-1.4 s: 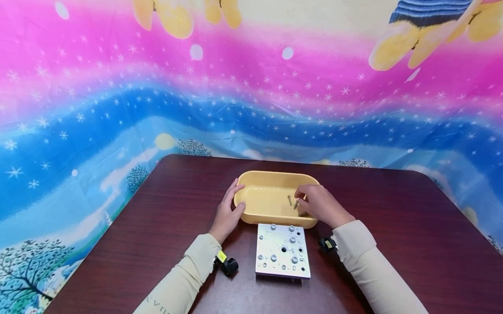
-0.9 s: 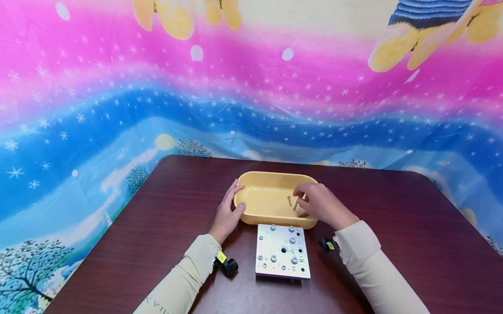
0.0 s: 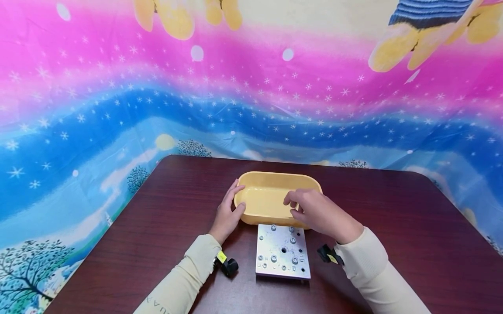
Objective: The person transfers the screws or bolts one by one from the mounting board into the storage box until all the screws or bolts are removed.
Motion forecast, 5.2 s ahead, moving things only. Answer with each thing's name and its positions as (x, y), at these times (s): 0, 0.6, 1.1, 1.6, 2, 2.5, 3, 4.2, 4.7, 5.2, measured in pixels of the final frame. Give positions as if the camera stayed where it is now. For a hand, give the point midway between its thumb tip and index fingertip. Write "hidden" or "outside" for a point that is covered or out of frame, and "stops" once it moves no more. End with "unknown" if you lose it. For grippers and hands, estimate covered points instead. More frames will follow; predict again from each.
right hand: (291, 210) (287, 226) (286, 241) (282, 253) (284, 265) (283, 269) stops

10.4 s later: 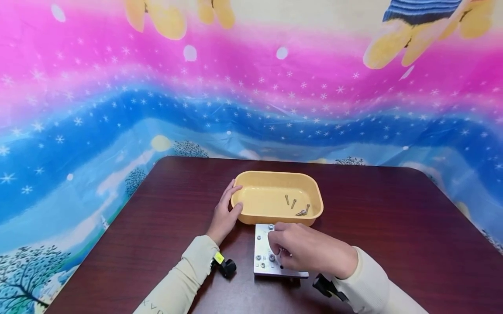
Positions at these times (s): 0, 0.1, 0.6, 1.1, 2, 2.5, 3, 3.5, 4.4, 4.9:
small silver bolt: (278, 256) (279, 255) (277, 246) (275, 230) (290, 205) (293, 207) (293, 208) (293, 207) (293, 211) (293, 212)
right hand: (285, 255) (285, 254) (280, 247) (279, 232) (291, 204) (295, 202) (296, 204) (296, 205) stops

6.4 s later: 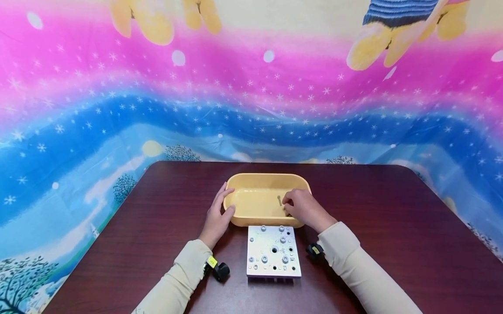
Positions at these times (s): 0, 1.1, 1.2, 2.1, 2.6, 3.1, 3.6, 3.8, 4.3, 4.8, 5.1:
right hand: (286, 206) (281, 205) (279, 208) (262, 251) (258, 267) stops

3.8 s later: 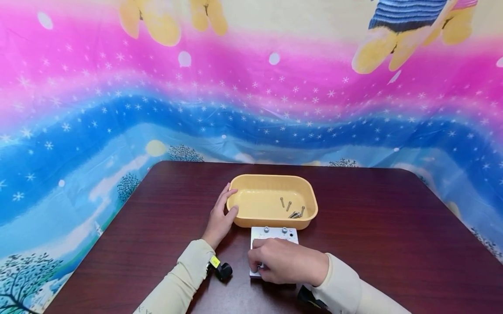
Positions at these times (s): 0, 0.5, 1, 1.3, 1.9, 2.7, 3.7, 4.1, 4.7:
right hand: (261, 274) (262, 271) (262, 271) (262, 271) (261, 272) (262, 271) (261, 270) (261, 268) (261, 260)

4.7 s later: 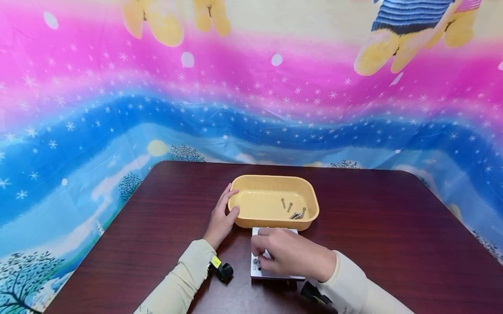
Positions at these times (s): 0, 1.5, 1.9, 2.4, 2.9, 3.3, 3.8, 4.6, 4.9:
small silver bolt: (259, 259) (281, 206) (284, 203) (285, 206) (285, 209) stops
right hand: (262, 260) (285, 206) (288, 202) (288, 202) (288, 204) (287, 207) stops

